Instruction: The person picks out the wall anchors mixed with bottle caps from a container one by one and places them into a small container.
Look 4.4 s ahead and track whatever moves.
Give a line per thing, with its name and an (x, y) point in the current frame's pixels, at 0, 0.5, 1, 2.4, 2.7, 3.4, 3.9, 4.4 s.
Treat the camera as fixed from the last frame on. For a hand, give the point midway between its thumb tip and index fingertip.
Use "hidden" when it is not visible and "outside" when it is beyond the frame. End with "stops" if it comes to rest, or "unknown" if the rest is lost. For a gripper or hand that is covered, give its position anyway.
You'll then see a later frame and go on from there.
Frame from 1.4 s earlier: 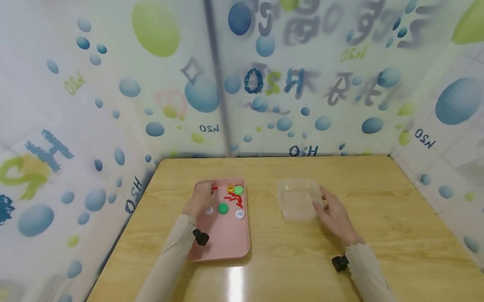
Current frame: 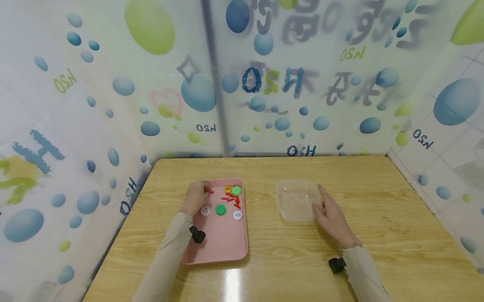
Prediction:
red wall anchor: (210, 191) (210, 188) (220, 184) (249, 186) (260, 185) (280, 186) (295, 189) (291, 209)
left hand: (206, 193) (207, 188) (216, 186) (247, 188) (257, 186) (276, 188) (292, 190) (296, 191)

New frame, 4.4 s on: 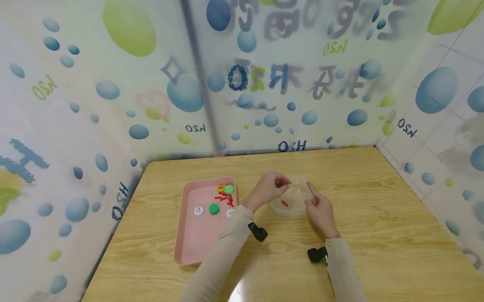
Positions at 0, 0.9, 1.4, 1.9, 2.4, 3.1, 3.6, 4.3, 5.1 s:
red wall anchor: (218, 198) (218, 198) (218, 198) (218, 198) (218, 198) (218, 198) (217, 196) (217, 193) (229, 186)
left hand: (286, 186) (264, 182) (252, 180) (233, 181) (221, 185) (213, 195) (212, 196) (212, 194) (225, 188)

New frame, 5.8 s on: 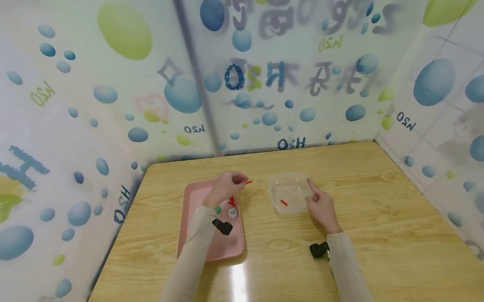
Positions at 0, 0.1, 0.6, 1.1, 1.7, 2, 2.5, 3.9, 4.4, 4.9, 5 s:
red wall anchor: (249, 181) (253, 181) (266, 181) (281, 184) (292, 197) stops
left hand: (243, 183) (247, 181) (261, 182) (276, 184) (286, 186) (281, 185) (272, 184) (224, 190) (221, 195) stops

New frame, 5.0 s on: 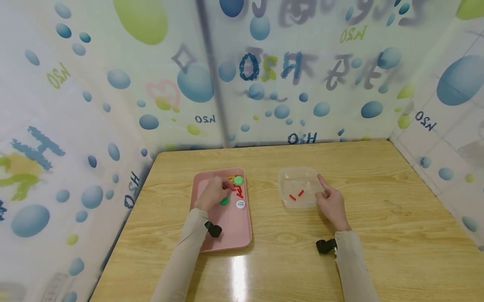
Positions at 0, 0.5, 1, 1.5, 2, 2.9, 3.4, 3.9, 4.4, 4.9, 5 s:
red wall anchor: (232, 189) (234, 185) (243, 181) (256, 177) (268, 175) (293, 179) (309, 195) stops
left hand: (228, 189) (230, 186) (239, 181) (251, 177) (263, 175) (289, 178) (298, 179) (284, 177) (263, 173) (243, 179) (240, 182)

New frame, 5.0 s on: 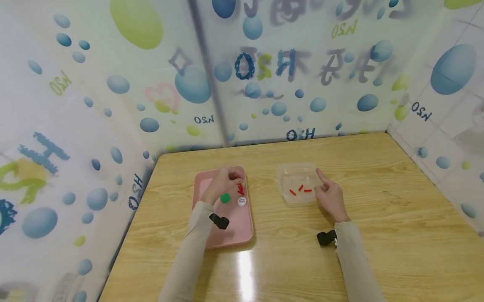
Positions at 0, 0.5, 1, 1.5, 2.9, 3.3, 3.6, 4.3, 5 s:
red wall anchor: (240, 192) (240, 192) (240, 191) (239, 187) (262, 173) (272, 174) (278, 175) (297, 177) (295, 188)
left hand: (240, 179) (235, 189) (237, 191) (234, 187) (256, 172) (265, 174) (272, 175) (291, 177) (287, 178)

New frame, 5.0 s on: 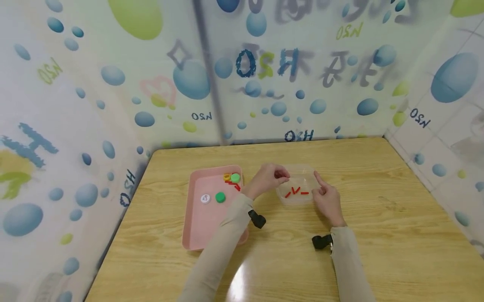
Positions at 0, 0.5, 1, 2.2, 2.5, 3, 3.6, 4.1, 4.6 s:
red wall anchor: (237, 187) (237, 187) (237, 187) (237, 187) (237, 187) (237, 184) (246, 178) (262, 178) (275, 178)
left hand: (285, 179) (268, 176) (251, 176) (234, 186) (233, 188) (231, 185) (242, 177) (258, 177) (272, 176)

